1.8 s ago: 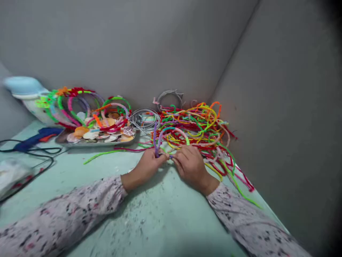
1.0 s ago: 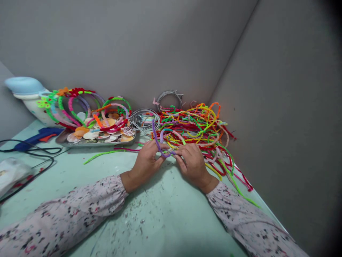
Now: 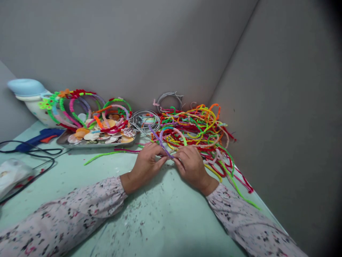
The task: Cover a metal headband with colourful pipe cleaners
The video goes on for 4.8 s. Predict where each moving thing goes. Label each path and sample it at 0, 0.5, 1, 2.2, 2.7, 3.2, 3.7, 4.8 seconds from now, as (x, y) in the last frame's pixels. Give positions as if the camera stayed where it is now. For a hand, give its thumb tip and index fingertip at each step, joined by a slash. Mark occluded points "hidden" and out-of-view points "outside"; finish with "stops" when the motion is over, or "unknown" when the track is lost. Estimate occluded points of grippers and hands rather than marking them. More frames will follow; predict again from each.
purple pipe cleaner: (161, 143) (159, 142) (160, 141) (161, 141) (159, 138) (158, 136) (155, 136) (164, 141)

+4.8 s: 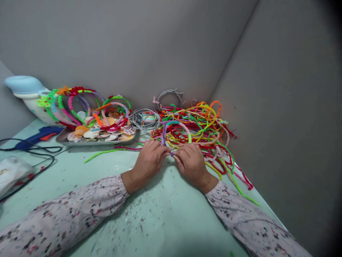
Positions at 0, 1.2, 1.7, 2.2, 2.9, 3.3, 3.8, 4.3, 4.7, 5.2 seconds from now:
metal headband partly wrapped in pastel pipe cleaners: (176, 123) (173, 124) (171, 129) (173, 124) (180, 123) (175, 126) (174, 131) (172, 138) (172, 139) (171, 133)
purple pipe cleaner: (164, 138) (160, 136) (158, 134) (159, 134) (170, 130) (164, 136) (161, 143) (157, 150) (155, 152) (154, 147)
left hand: (170, 153)/(168, 153) (166, 154)/(169, 155) (166, 152)/(167, 156) (168, 153)/(169, 153) (166, 150)/(166, 140) (167, 150)/(166, 150) (163, 149)/(170, 144) (169, 154)/(171, 150) (170, 154)/(170, 152) (168, 155)/(170, 154)
right hand: (174, 156)/(174, 156) (174, 156)/(175, 156) (173, 157)/(172, 154) (174, 156)/(172, 153) (181, 150)/(179, 148) (178, 153)/(176, 151) (180, 153)/(177, 151) (177, 157)/(174, 155) stops

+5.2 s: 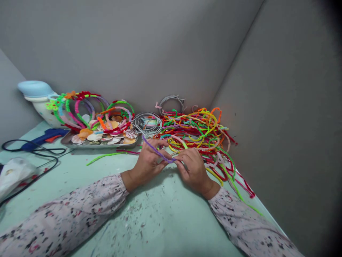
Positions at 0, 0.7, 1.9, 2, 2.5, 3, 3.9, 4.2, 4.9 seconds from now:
purple pipe cleaner: (157, 151) (157, 147) (164, 140) (163, 140) (166, 139) stops

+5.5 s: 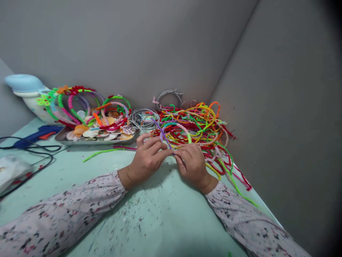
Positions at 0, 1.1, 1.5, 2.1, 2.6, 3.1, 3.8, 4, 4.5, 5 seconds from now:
metal headband partly wrapped in pastel pipe cleaners: (175, 124) (176, 124) (177, 123) (178, 123) (174, 128) (173, 130) (175, 131) (174, 131) (173, 131) (174, 127)
purple pipe cleaner: (162, 133) (162, 133) (163, 133) (166, 132) (163, 138) (162, 139) (158, 147) (156, 143) stops
left hand: (167, 152)/(173, 153) (168, 152)/(171, 152) (167, 151)/(171, 152) (166, 151)/(170, 144) (170, 154)/(172, 148) (170, 152)/(169, 146) (172, 155)/(169, 149) (173, 155)/(168, 140) (171, 152)/(168, 154) (171, 151)/(165, 157)
right hand: (176, 157)/(174, 155) (175, 157)/(173, 155) (176, 156)/(174, 154) (176, 154)/(175, 152) (177, 155)/(174, 152) (177, 155)/(175, 153) (180, 150)/(179, 150) (179, 152)/(178, 151) (175, 156)/(173, 154) (174, 156)/(173, 155)

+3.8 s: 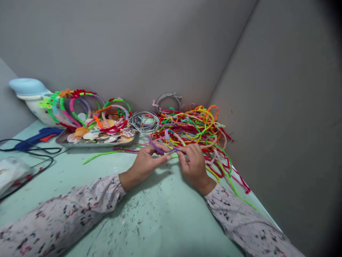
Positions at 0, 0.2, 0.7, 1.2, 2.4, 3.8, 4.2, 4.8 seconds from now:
left hand: (171, 157)/(168, 151) (172, 158)/(167, 142) (170, 154)/(167, 157) (170, 154)/(165, 159) (167, 154)/(168, 152) (168, 156)/(167, 156) (168, 156)/(168, 153) (167, 157)/(165, 158)
right hand: (179, 153)/(178, 153) (178, 154)/(177, 153) (174, 158)/(172, 156) (173, 159)/(172, 158) (175, 158)/(173, 156) (174, 160)/(172, 157) stops

